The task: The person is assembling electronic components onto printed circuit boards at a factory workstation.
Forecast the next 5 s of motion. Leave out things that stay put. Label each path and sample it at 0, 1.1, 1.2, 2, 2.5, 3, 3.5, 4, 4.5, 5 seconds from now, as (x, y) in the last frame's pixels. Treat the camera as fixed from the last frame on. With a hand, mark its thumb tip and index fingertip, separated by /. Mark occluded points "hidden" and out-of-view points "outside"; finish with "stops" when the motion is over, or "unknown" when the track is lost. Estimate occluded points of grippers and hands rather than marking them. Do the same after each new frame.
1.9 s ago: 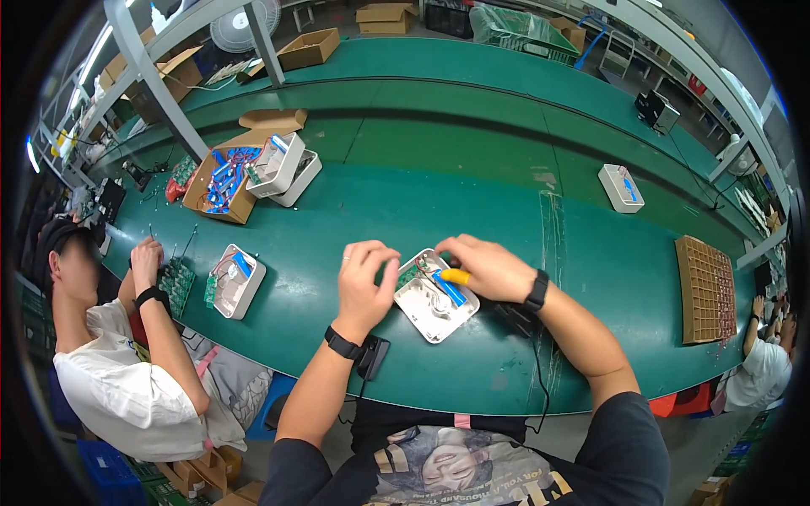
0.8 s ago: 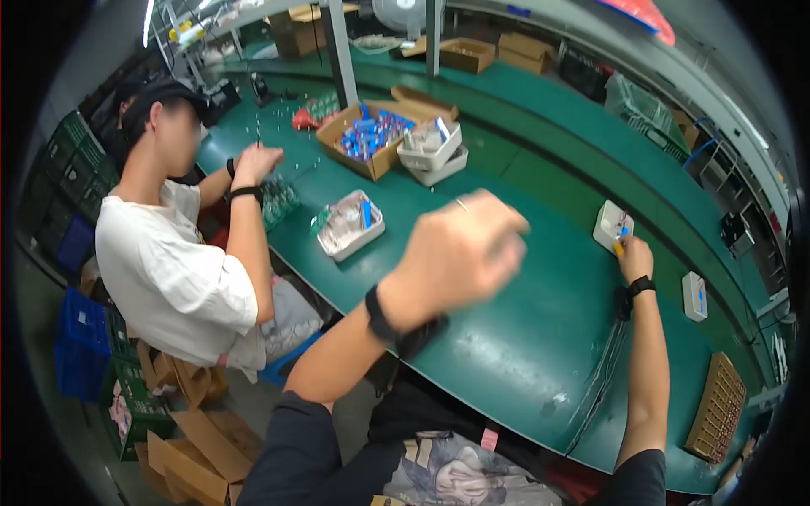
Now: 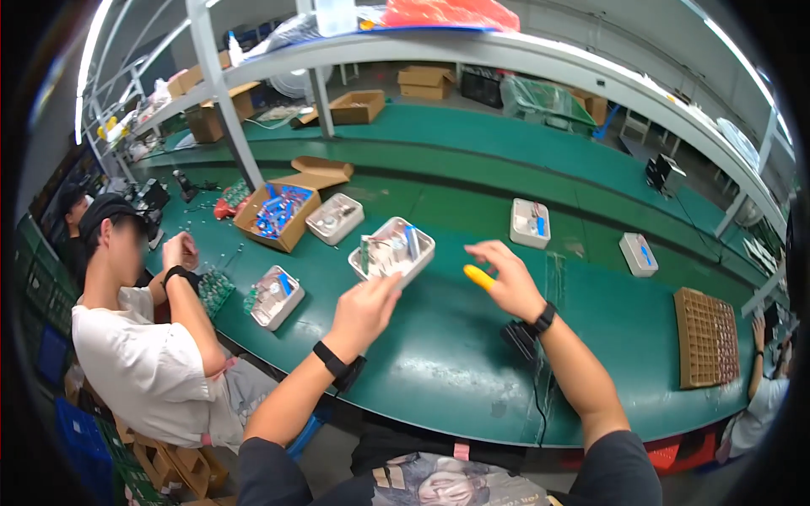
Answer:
white plastic housing: (392, 253) (444, 328) (444, 328) (448, 331) (449, 353) (451, 353) (451, 352) (438, 335) (432, 335) (439, 339)
small green circuit board: (364, 257) (435, 301) (436, 303) (446, 286) (433, 329) (439, 331) (440, 330) (417, 324) stops
blue wired battery: (411, 242) (478, 298) (474, 301) (485, 302) (491, 303) (491, 303) (491, 303) (491, 303) (491, 303) (460, 317)
left hand: (393, 292)/(395, 271) (429, 302)/(422, 303) (433, 301)/(428, 304) (429, 339)/(417, 295) (429, 342)/(429, 313) (431, 341)/(431, 336) (431, 340)/(431, 336) (414, 337)/(410, 336) stops
right hand: (469, 275)/(465, 254) (481, 302)/(473, 290) (475, 304)/(467, 291) (468, 302)/(464, 293) (459, 333)/(454, 323) (457, 331)/(453, 327) (460, 331)/(454, 326) (461, 322)/(457, 316) (444, 345)/(440, 335) (462, 325)/(455, 311)

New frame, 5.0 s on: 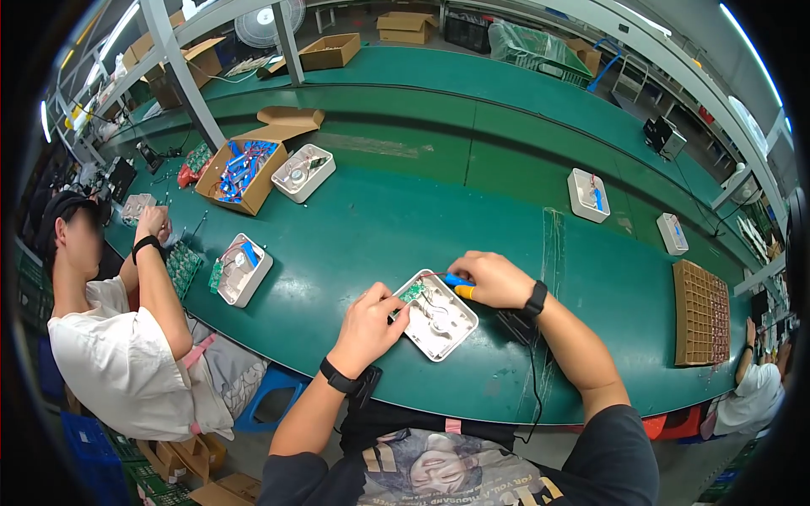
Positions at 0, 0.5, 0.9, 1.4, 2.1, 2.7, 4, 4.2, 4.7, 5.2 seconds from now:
white plastic housing: (435, 315) (431, 315) (429, 316) (435, 285) (481, 162) stops
white plastic housing: (243, 269) (243, 269) (243, 269) (243, 269) (339, 283) (401, 298) (403, 297) (414, 308) (430, 323) (433, 326)
small green circuit board: (411, 292) (412, 294) (413, 293) (431, 255) hidden hidden hidden hidden hidden hidden
blue wired battery: (457, 281) (441, 297) (439, 303) (454, 281) (492, 163) stops
small green circuit board: (215, 277) (215, 277) (215, 277) (215, 277) (307, 278) (385, 270) (404, 272) (415, 257) (407, 297) (415, 297)
blue wired battery: (251, 254) (251, 254) (251, 254) (251, 254) (362, 282) (427, 306) hidden hidden hidden (437, 269)
left hand: (406, 311)/(400, 308) (407, 310)/(401, 307) (407, 309)/(403, 307) (325, 280)/(315, 266) (354, 334)/(346, 306) (408, 335)/(402, 308) (385, 301)/(374, 280) (390, 312)/(381, 286) (406, 311)/(402, 287) (407, 312)/(403, 308)
right hand: (458, 288)/(450, 272) (441, 307)/(437, 286) (451, 302)/(441, 287) (460, 313)/(466, 309) (430, 297)/(423, 273) (427, 285)/(419, 285) (434, 284)/(427, 272) (441, 271)/(435, 261) (437, 299)/(429, 291) (445, 296)/(431, 289)

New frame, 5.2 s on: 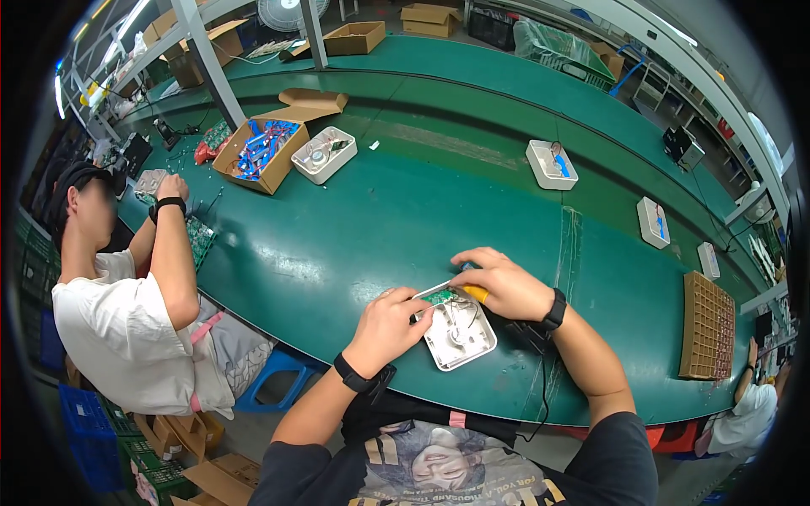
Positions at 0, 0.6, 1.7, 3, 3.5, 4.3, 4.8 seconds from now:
white plastic housing: (456, 329) (441, 311) (444, 308) (439, 304) (455, 300) (532, 160) (532, 160)
white plastic housing: (324, 154) (324, 154) (324, 154) (324, 154) (324, 154) (330, 187) (427, 282)
small green circuit board: (439, 297) (423, 291) (422, 289) (422, 286) (429, 277) hidden hidden
blue wired battery: (468, 267) (468, 267) (470, 278) (455, 296) (468, 289) (542, 158) (542, 158)
left hand: (428, 311)/(424, 307) (418, 306)/(412, 306) (417, 305)/(411, 305) (418, 305)/(411, 303) (409, 280)/(405, 273) (336, 219)/(332, 209) (403, 309)/(406, 299)
right hand: (469, 298)/(455, 289) (464, 308)/(456, 298) (467, 278)/(457, 264) (458, 294)/(454, 279) (472, 325)/(473, 319) (487, 248)/(486, 220) (453, 290)/(439, 273)

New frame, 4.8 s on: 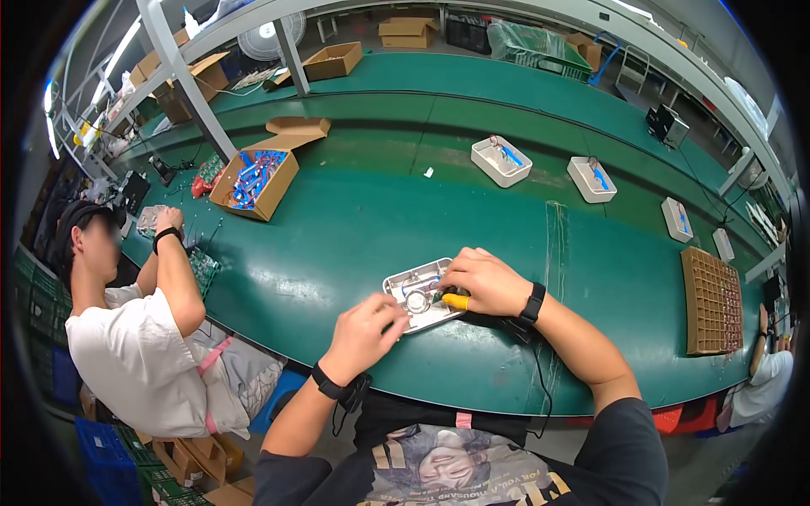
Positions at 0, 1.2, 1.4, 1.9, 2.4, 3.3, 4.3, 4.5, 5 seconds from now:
white plastic housing: (424, 295) (427, 292) (427, 293) (427, 293) (427, 293) (427, 293) (427, 296) (430, 310) (426, 314)
small green circuit board: hidden hidden hidden hidden hidden (432, 268) (427, 268) (417, 286) (446, 292)
blue wired battery: hidden (422, 276) (427, 277) (406, 247) (424, 271) (481, 280) (433, 266) stops
left hand: (404, 323)/(406, 313) (423, 289)/(420, 279) (424, 285)/(418, 279) (415, 260)/(407, 250) (436, 264)/(428, 258) (420, 271)/(425, 264) (409, 294)/(404, 261) (415, 298)/(412, 267) (410, 311)/(407, 286)
right hand: (452, 300)/(436, 285) (460, 293)/(447, 285) (461, 288)/(446, 283) (460, 281)/(444, 272) (443, 279)/(431, 253) (495, 288)/(478, 280) (452, 267)/(449, 256) (443, 283)/(436, 275) (464, 292)/(457, 284)

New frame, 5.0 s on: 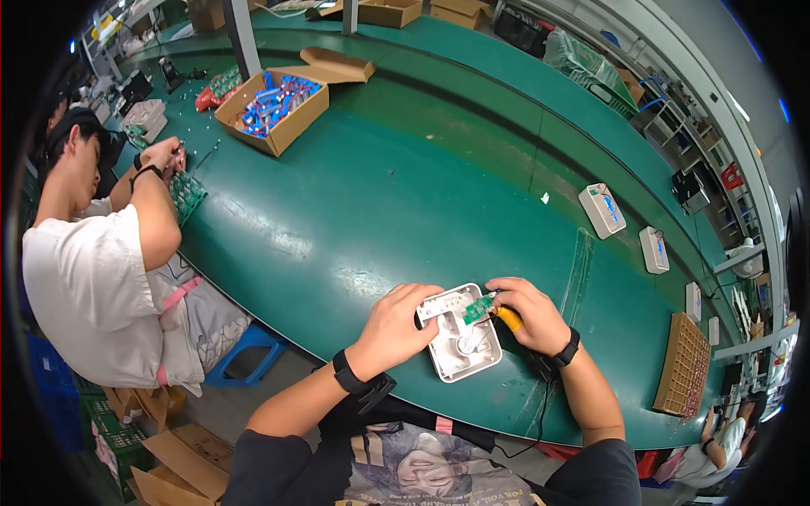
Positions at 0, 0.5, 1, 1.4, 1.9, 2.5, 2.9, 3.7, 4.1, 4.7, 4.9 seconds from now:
white plastic housing: (458, 333) (459, 336) (458, 337) (456, 334) (454, 332) (446, 324) (446, 325) (442, 320) (441, 319) (438, 316) (448, 295)
small green circuit board: (478, 309) (448, 310) (443, 304) (442, 302) (438, 300) (430, 296) (435, 297) (429, 294) (429, 293) (426, 289) (427, 272)
blue wired battery: (494, 289) (494, 289) (494, 289) (494, 289) (494, 289) (494, 289) (494, 289) (491, 294) (459, 314) (455, 310) (464, 293)
left hand: (434, 321)/(438, 291) (433, 324)/(441, 298) (433, 319)/(434, 312) (428, 316)/(430, 308) (425, 314)/(427, 308) (419, 315)/(418, 308) (421, 315)/(421, 309) (418, 310)/(418, 304) (420, 312)/(419, 306) (414, 312)/(414, 299) (399, 311)/(403, 276)
right hand: (498, 314)/(495, 304) (479, 314)/(475, 302) (472, 313)/(465, 305) (464, 308)/(455, 302) (465, 303)/(458, 291) (466, 324)/(459, 307) (462, 340)/(451, 330) (484, 289)/(480, 275) (457, 313)/(456, 296) (468, 359)/(467, 339) (472, 341)/(475, 329)

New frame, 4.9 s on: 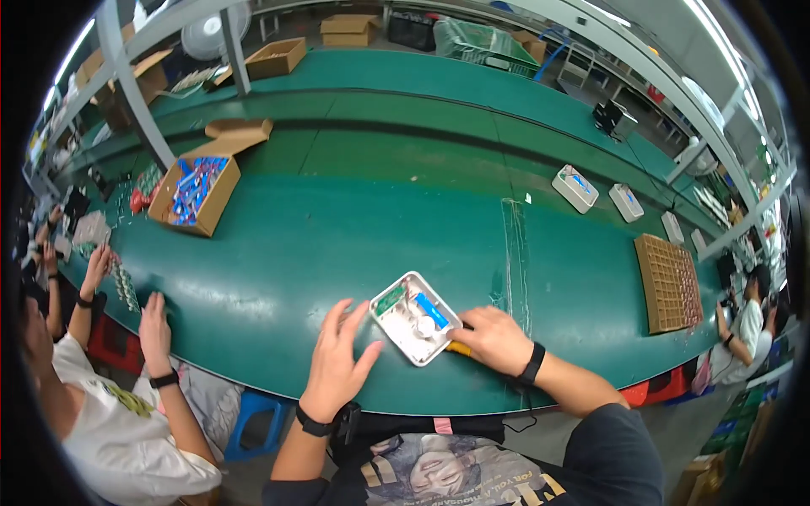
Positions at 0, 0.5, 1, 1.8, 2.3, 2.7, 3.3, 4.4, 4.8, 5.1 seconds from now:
white plastic housing: (416, 318) (452, 165) (471, 164) stops
blue wired battery: (430, 310) (466, 165) (484, 166) stops
left hand: (378, 346)/(369, 313) (348, 349)/(334, 320) (348, 347)/(335, 315) (345, 348)/(330, 313) (346, 345)/(330, 307) (353, 344)/(338, 305) (407, 260)/(395, 267) (406, 279)/(395, 276) stops
right hand: (456, 346)/(454, 335) (467, 186)/(468, 180) (432, 218)/(432, 226) (411, 239)/(432, 254) (413, 241)/(433, 253) (416, 242)/(435, 254) (414, 254)/(439, 262) (416, 259)/(434, 273) (417, 261)/(429, 276) (418, 261)/(429, 276)

